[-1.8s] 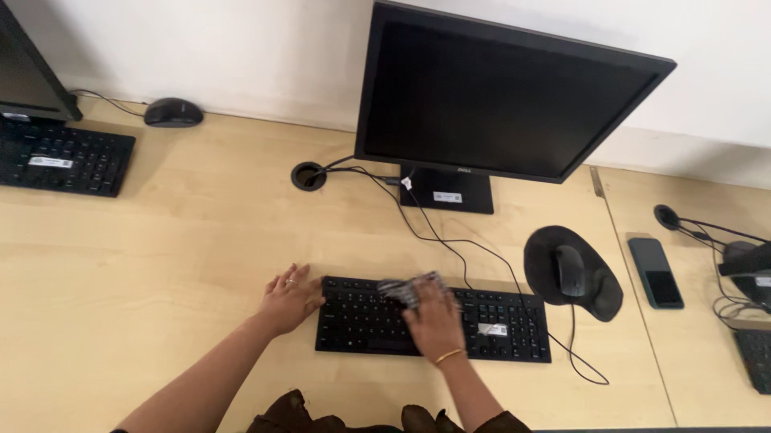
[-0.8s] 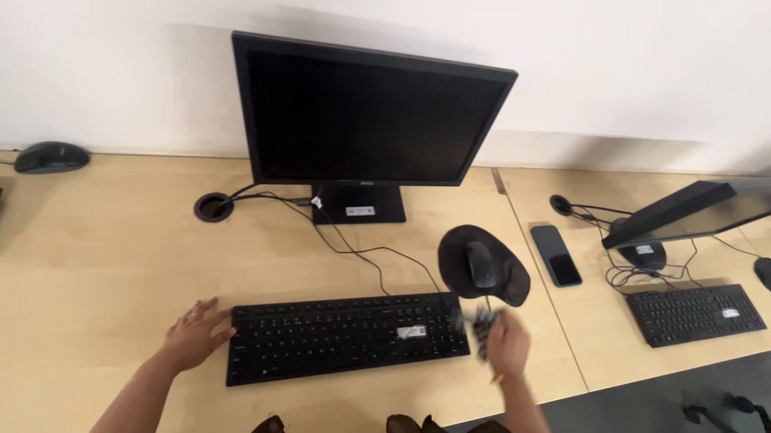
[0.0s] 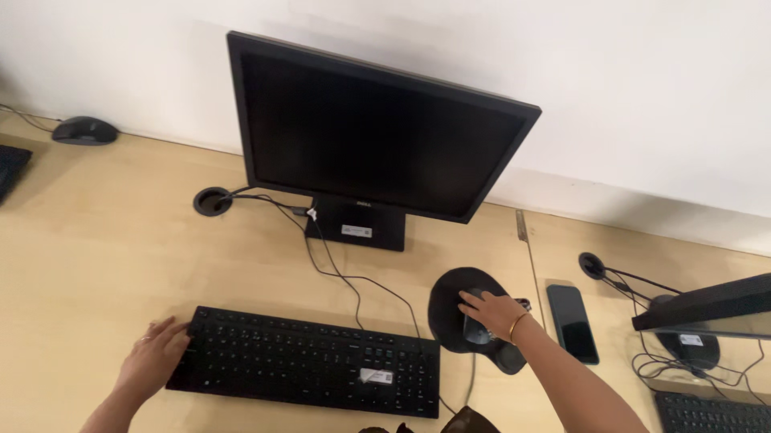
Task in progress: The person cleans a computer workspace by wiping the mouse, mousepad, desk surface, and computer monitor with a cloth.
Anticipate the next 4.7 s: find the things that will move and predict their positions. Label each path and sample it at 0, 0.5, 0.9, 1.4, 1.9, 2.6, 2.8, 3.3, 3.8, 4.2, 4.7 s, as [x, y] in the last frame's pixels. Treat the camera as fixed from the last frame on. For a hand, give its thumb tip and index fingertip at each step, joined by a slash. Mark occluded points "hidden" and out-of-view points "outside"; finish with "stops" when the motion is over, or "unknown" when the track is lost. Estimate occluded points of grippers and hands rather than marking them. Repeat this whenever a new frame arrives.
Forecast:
black and white checkered cloth: [512, 308] [490, 313] [499, 361] [495, 414] [484, 331] [401, 278] [394, 261] [397, 264] [382, 281] [382, 291] [450, 276]
black wired mouse: [477, 318] [500, 300] [504, 348] [502, 393] [506, 390] [513, 386] stops
black mousepad: [477, 319] [475, 320] [487, 349] [501, 388] [516, 380] stops
thin black cables: [341, 275] [341, 275] [341, 275] [341, 275] [341, 275] [344, 258] [338, 256] [330, 259] [346, 253] [344, 264] [354, 277]
left hand: [184, 336]/[185, 320] [192, 333]/[186, 318] [193, 323]/[186, 309] [198, 310]/[188, 300] [239, 295]/[236, 277] [339, 261]/[342, 253] [332, 263]/[334, 254] [327, 263]/[326, 258] [344, 257]/[344, 253] [339, 266]/[340, 264] [275, 248]/[278, 234]
right hand: [499, 326]/[461, 305] [483, 307]/[517, 314] [486, 360]/[521, 357] [482, 407]/[521, 408] [501, 318]/[490, 316] [396, 294]/[400, 277] [389, 281]/[399, 258] [386, 280]/[392, 256] [391, 306]/[373, 282] [401, 313]/[367, 300] [451, 289]/[450, 279]

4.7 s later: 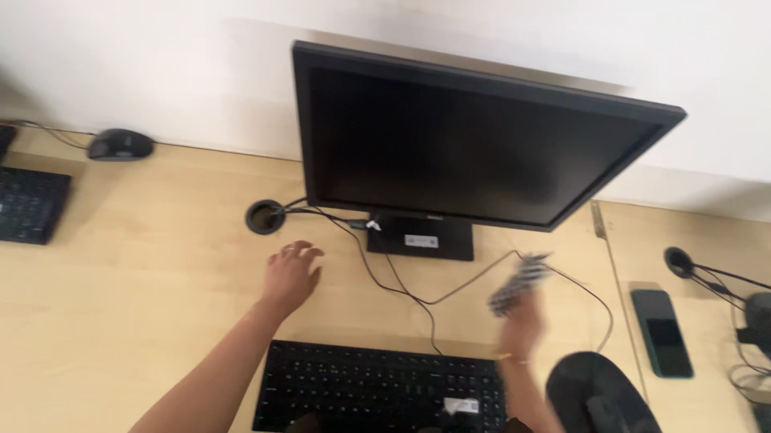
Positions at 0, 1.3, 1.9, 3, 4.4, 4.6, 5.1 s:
black and white checkered cloth: [518, 285] [297, 281] [381, 283] [450, 278] outside [620, 137] [457, 165]
left hand: [318, 270]/[319, 253] [233, 279]/[234, 256] [274, 309]/[277, 285] [280, 200]/[273, 179] [239, 142]/[286, 133] [339, 114]/[328, 105] [377, 126]/[359, 129]
right hand: [521, 301]/[518, 287] [316, 328]/[309, 311] [408, 309]/[403, 282] [471, 277]/[455, 268] [756, 263]/outside [616, 201]/[645, 143] [466, 146]/[482, 156]

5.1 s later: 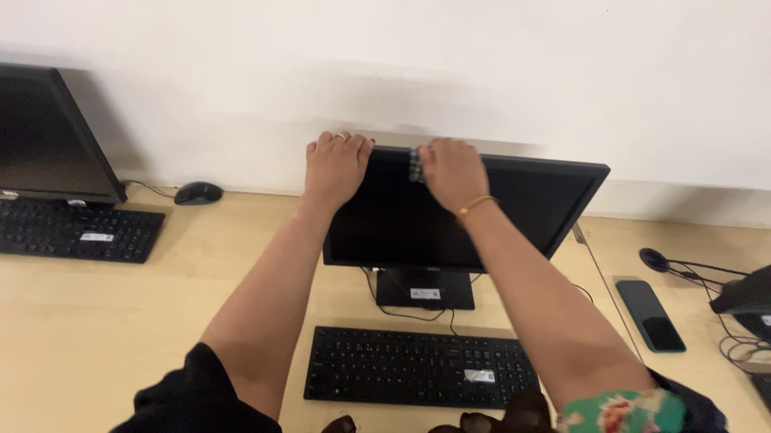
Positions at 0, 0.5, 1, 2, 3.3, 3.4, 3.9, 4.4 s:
black and white checkered cloth: [419, 164] [458, 175] [467, 173] [499, 174] [389, 167] [381, 165] [561, 179] [381, 165]
left hand: [368, 142]/[360, 148] [358, 144]/[351, 162] [357, 142]/[351, 162] stops
right hand: [421, 150]/[435, 158] [470, 158]/[474, 172] [482, 152]/[485, 167] [516, 154]/[520, 175] [394, 145]/[404, 163] [384, 143]/[393, 155] [581, 162]/[576, 176] [388, 145]/[398, 164]

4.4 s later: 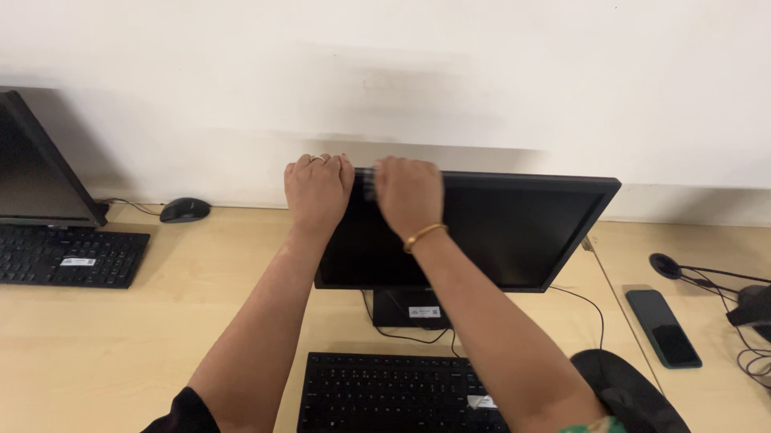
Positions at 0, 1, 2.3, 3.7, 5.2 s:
black and white checkered cloth: [371, 183] [411, 184] [551, 282] [485, 176] [354, 231]
left hand: [342, 155]/[337, 176] [342, 154]/[336, 175] [342, 160]/[337, 180] [337, 164]/[333, 185] [340, 173]/[331, 192]
right hand: [377, 162]/[390, 180] [424, 165]/[431, 179] [574, 281]/[547, 290] [501, 174]/[505, 193] [354, 257]/[353, 241]

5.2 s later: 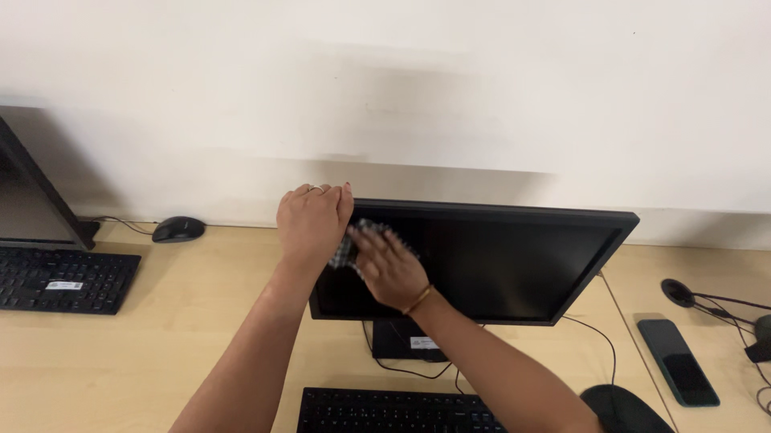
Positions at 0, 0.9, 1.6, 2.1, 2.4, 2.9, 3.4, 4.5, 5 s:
black and white checkered cloth: [359, 243] [569, 254] [443, 212] [613, 221] [552, 317] [607, 189] [343, 191] [381, 198] [527, 201]
left hand: [347, 186]/[336, 206] [351, 186]/[339, 208] [348, 184]/[338, 209] [344, 180]/[336, 204] [343, 178]/[334, 205] [341, 176]/[332, 202] [336, 177]/[330, 198] [333, 172]/[326, 195] [331, 173]/[323, 195]
right hand: [359, 271]/[358, 253] [555, 251]/[602, 246] [447, 219]/[458, 194] [617, 228]/[632, 211] [564, 308]/[570, 295] [628, 190]/[623, 185] [347, 188]/[360, 196] [389, 187]/[398, 197] [541, 194]/[544, 209]

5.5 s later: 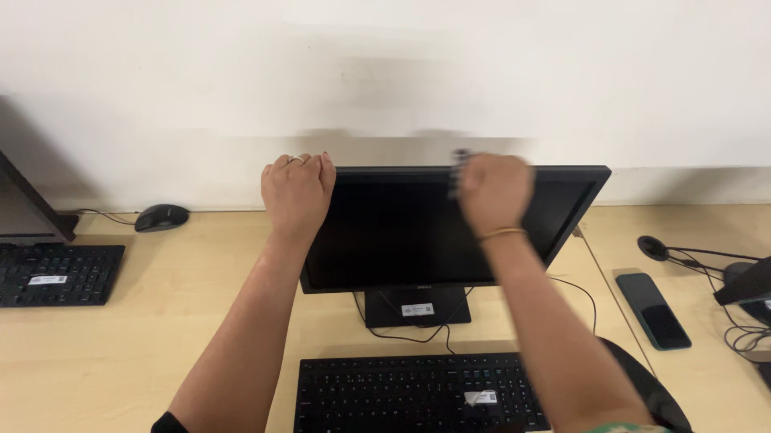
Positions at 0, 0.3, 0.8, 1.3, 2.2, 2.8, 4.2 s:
black and white checkered cloth: [460, 173] [334, 177] [534, 173] [402, 177] [584, 176] [509, 311] [294, 174]
left hand: [323, 153]/[317, 179] [326, 159]/[320, 180] [321, 157]/[314, 182] [328, 160]/[320, 184] [320, 165]/[314, 191] [322, 162]/[318, 190] [284, 184]/[269, 165]
right hand: [469, 164]/[474, 180] [335, 167]/[347, 177] [549, 160]/[550, 173] [406, 182]/[417, 171] [604, 180]/[597, 179] [535, 293]/[527, 307] [429, 146]/[438, 159]

